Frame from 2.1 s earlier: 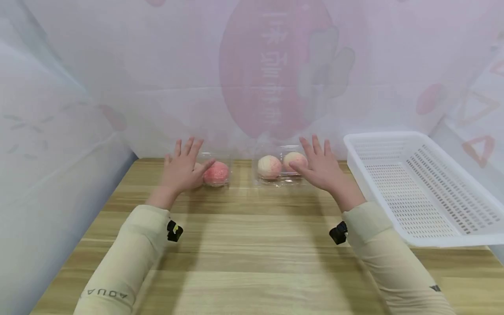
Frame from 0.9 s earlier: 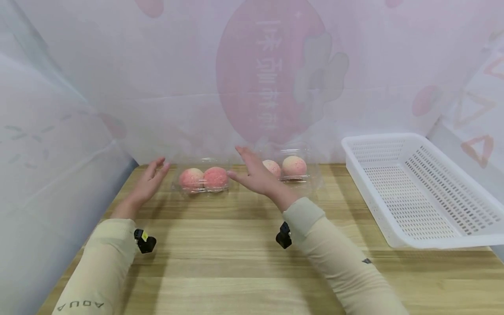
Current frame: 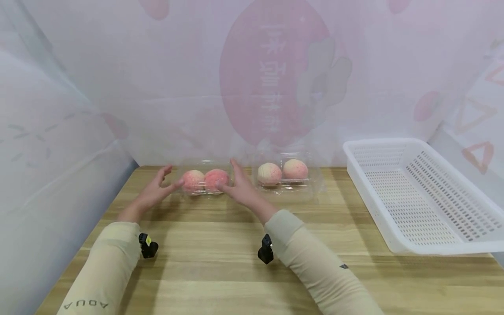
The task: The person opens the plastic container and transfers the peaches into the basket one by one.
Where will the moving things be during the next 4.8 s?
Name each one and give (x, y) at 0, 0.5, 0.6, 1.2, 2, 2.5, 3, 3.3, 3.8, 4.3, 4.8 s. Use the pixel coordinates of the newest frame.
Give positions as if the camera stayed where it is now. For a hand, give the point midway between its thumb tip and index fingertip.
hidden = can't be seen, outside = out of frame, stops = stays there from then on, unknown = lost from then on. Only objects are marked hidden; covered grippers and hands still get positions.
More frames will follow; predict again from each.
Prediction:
clear plastic clamshell container: (205, 179) (205, 179) (205, 179) (205, 179) (204, 176) (215, 170) (233, 168) (246, 170) (267, 180) (286, 191) (291, 206)
pink peach: (217, 181) (217, 181) (217, 181) (217, 181) (216, 179) (229, 172) (247, 171) (261, 173) (281, 182) (301, 193) (307, 208)
pink and cream peach: (193, 182) (193, 182) (193, 182) (194, 182) (192, 179) (202, 173) (218, 171) (231, 173) (251, 184) (270, 195) (276, 209)
left hand: (171, 172) (175, 175) (176, 176) (178, 178) (176, 173) (185, 168) (200, 167) (211, 171) (229, 181) (245, 193) (251, 205)
right hand: (218, 169) (219, 174) (219, 175) (220, 176) (219, 174) (232, 168) (251, 168) (266, 171) (287, 179) (308, 191) (314, 206)

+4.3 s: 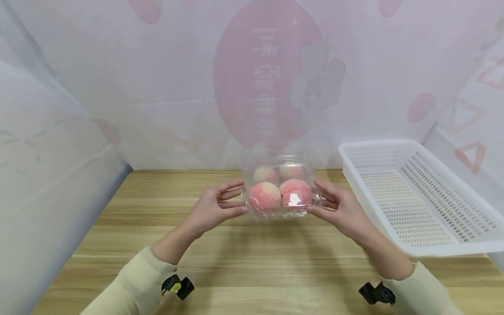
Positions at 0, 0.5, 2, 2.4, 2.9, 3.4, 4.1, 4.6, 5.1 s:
clear plastic clamshell container: (281, 193) (286, 208) (290, 224) stops
pink peach: (296, 195) (302, 210) (305, 227) stops
pink and cream peach: (265, 198) (271, 212) (275, 228) stops
left hand: (240, 196) (246, 208) (252, 223) (254, 225) (250, 221) (244, 210) (248, 209) (251, 211) (251, 213)
right hand: (303, 193) (310, 208) (312, 227) (312, 229) (312, 226) (287, 219) (264, 229) (266, 231) (263, 228)

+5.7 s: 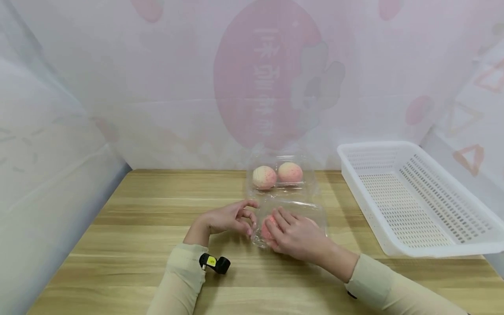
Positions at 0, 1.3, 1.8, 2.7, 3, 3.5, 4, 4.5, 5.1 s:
right hand: (260, 230) (259, 231) (275, 235) (296, 234) (300, 234) (303, 230) (302, 228) (302, 219) (302, 197)

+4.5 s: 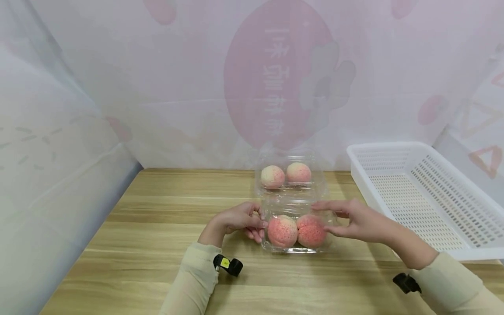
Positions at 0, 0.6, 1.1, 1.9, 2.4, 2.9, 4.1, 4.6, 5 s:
right hand: (311, 220) (311, 198) (312, 181) (314, 159) (318, 181) (307, 210) (295, 233) stops

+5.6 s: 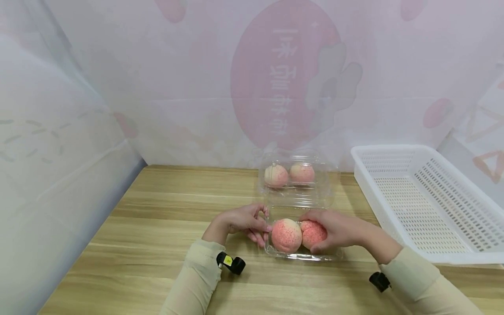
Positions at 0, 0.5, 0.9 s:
pink peach: (315, 234) (316, 225) (320, 215)
right hand: (298, 235) (301, 227) (304, 216)

